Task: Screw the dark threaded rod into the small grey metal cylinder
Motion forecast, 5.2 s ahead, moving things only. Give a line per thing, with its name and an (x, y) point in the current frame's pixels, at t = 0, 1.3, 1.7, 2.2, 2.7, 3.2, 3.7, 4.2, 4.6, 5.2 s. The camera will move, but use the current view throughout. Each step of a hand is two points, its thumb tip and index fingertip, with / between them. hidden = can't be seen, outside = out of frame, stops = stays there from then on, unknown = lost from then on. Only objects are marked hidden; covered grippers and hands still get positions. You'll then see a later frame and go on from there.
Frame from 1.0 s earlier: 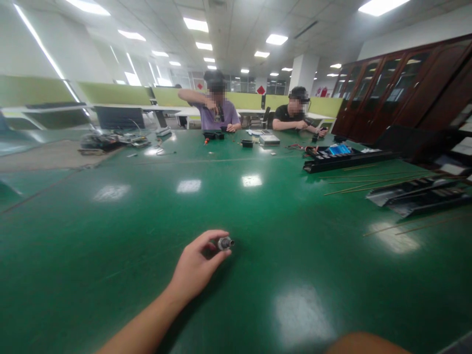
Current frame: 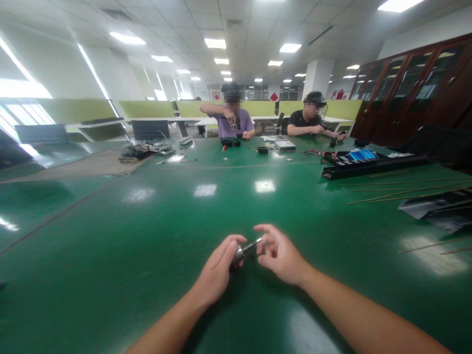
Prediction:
left hand: (236, 242)/(246, 246) (246, 261)/(242, 256) (247, 263)/(244, 257) (249, 264)/(245, 257) (249, 260)/(246, 251) (248, 259)/(245, 250) (248, 257)/(245, 249) stops
right hand: (259, 262)/(254, 233) (257, 263)/(253, 249) (255, 262)/(251, 255) (253, 260)/(251, 256) (254, 258)/(253, 256) (254, 256)/(253, 253) (254, 256)/(254, 252) (255, 256)/(255, 251) stops

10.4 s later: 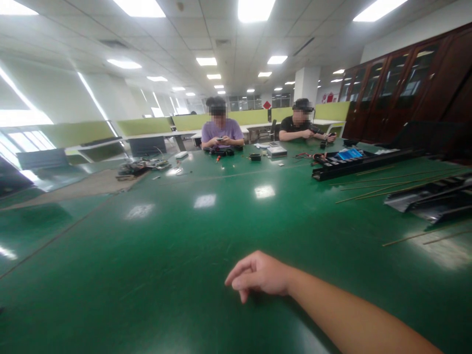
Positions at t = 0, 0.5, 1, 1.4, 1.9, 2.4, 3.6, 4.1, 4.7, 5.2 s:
grey metal cylinder with dark threaded rod: hidden hidden (148, 250) (228, 269) (225, 262) (225, 264) (232, 266) stops
right hand: (230, 288)/(225, 288) (231, 290)/(226, 288) (232, 290)/(227, 288) (246, 260)/(246, 249) (243, 272)/(239, 258) (243, 272)/(239, 253) (240, 275)/(236, 265) (239, 273)/(236, 270) stops

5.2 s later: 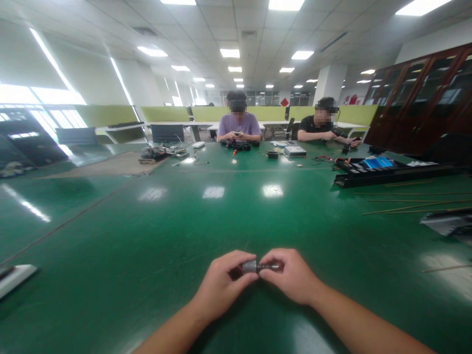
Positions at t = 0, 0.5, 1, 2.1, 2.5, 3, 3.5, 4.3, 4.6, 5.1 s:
left hand: (256, 275)/(257, 262) (255, 274)/(257, 262) (256, 274)/(257, 262) (255, 273)/(256, 260) (255, 271)/(256, 259) (254, 270)/(255, 258) (253, 269)/(254, 257) stops
right hand: (261, 273)/(258, 270) (262, 273)/(260, 270) (263, 272)/(260, 270) (265, 271)/(262, 269) (263, 271)/(263, 270) (266, 270)/(265, 268) (266, 269)/(267, 267) (267, 267)/(266, 265) stops

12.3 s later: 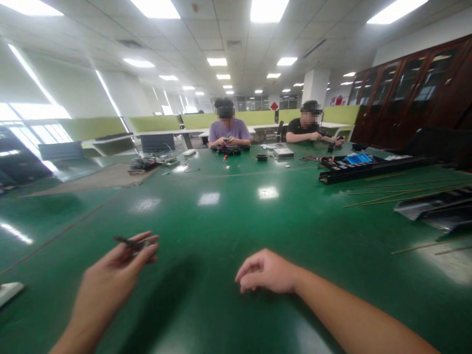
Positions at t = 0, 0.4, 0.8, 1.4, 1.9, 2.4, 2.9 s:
grey metal cylinder with dark threaded rod: (135, 245) (235, 247) (240, 258) (239, 259) (239, 262) (225, 253) (238, 256)
left hand: (170, 243)/(168, 233) (238, 255)/(237, 238) (240, 267)/(242, 252) (241, 269)/(241, 254) (241, 269)/(242, 258) (223, 240)/(232, 260) (239, 261)/(241, 255)
right hand: (237, 288)/(236, 284) (248, 267)/(248, 253) (250, 275)/(245, 254) (251, 271)/(244, 257) (251, 272)/(245, 256) stops

